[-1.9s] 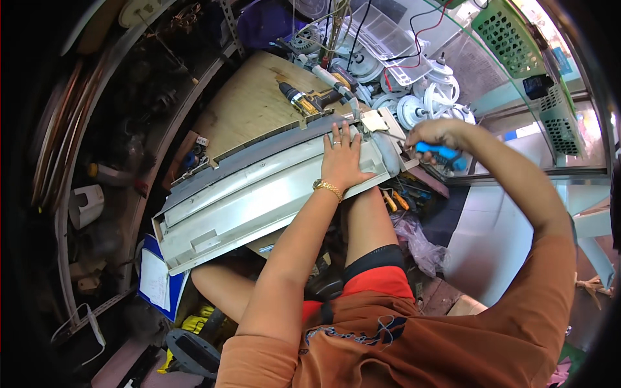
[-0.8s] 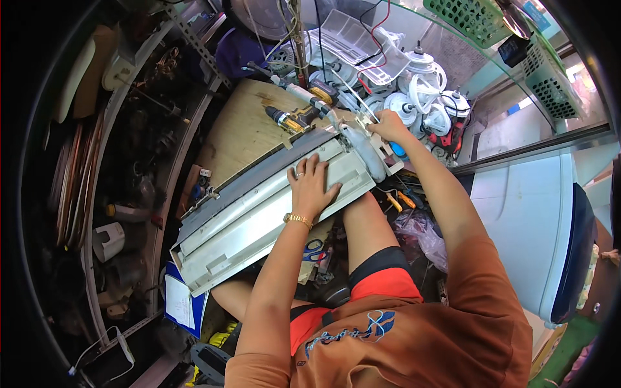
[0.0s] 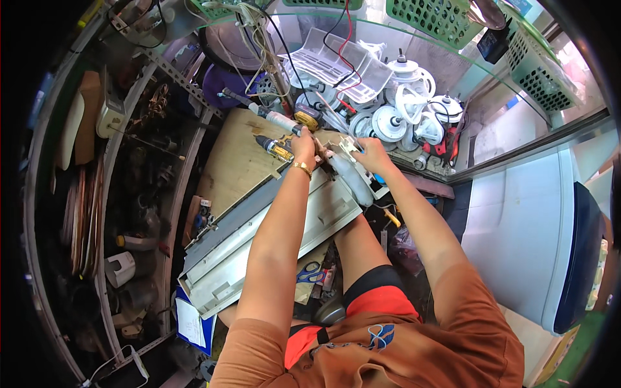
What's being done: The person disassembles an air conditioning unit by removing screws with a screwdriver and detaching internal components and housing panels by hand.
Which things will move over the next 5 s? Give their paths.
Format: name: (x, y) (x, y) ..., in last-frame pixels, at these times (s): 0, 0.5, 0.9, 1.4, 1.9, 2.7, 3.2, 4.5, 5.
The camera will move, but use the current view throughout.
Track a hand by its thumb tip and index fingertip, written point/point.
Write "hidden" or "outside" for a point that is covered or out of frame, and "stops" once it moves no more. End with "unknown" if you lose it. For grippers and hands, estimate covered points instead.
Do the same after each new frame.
white air conditioner indoor unit: (277, 221) (276, 226) (270, 238) (263, 238) (272, 237) (272, 241) (273, 236) (260, 228) (242, 251)
blue-handled screwdriver: (367, 161) (364, 159) (370, 130) (292, 107) (321, 127) (348, 174) (443, 234) (425, 284) hidden
grey insulated refrigerant pipe: (303, 131) (315, 136) (306, 127) (286, 116) (308, 128) (320, 142) (426, 219) hidden hidden
left hand: (304, 125)/(309, 134) (338, 143)/(341, 151) (348, 161)/(343, 151) (343, 229)/(315, 188) (346, 233)/(327, 187) (305, 191)/(289, 175) (309, 185)/(298, 172) (312, 182)/(302, 167) (232, 237)/(218, 227)
right hand: (351, 154)/(352, 147) (350, 150)/(353, 145) (334, 116)/(338, 115) (234, 103)/(258, 106) (258, 113)/(283, 111) (290, 149)/(303, 143) (448, 206)/(446, 212) (431, 271)/(427, 273) (432, 274)/(430, 274)

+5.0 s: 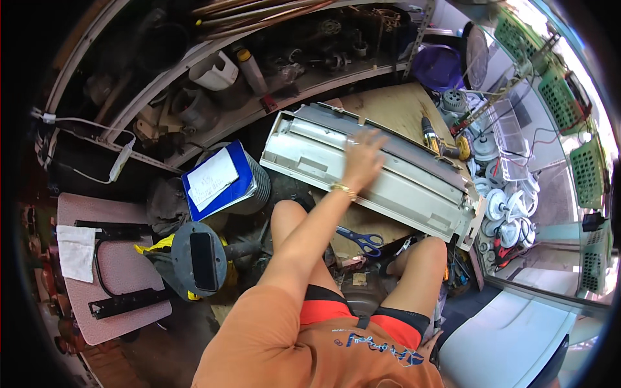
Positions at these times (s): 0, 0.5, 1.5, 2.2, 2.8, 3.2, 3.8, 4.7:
white air conditioner indoor unit: (376, 175) (370, 168) (372, 171) (357, 179) (348, 176) (352, 177) (361, 148) (458, 192)
blue-handled screwdriver: hidden hidden (459, 358) (448, 219) (334, 147) (345, 145) (406, 235) (470, 289)
left hand: (383, 158)/(385, 141) (278, 135)/(278, 123) (280, 141)/(283, 144) (265, 169)/(266, 164) (268, 163)/(261, 168) (270, 161)/(271, 164) (274, 146)/(280, 133) (381, 323)/(397, 290)
right hand: (431, 328)/(429, 328) (423, 352)/(423, 351) (456, 364)/(458, 359) (442, 232)/(453, 226) (333, 156)/(343, 145) (340, 159)/(352, 146) (397, 235)/(402, 225) (454, 283)/(461, 272)

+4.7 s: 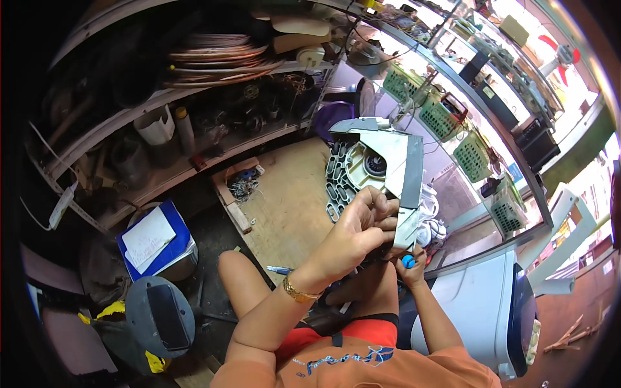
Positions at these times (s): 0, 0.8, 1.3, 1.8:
white air conditioner indoor unit: (380, 184) (391, 186) (415, 197) (432, 192)
blue-handled screwdriver: (410, 257) (427, 244) (428, 262) (446, 247)
left hand: (382, 238)/(384, 208) (361, 171)/(344, 151) (391, 164)/(373, 137) (427, 114)/(430, 120)
right hand: (397, 259)/(398, 249) (405, 250)/(406, 248) (409, 262)/(418, 254) (430, 246)/(435, 238)

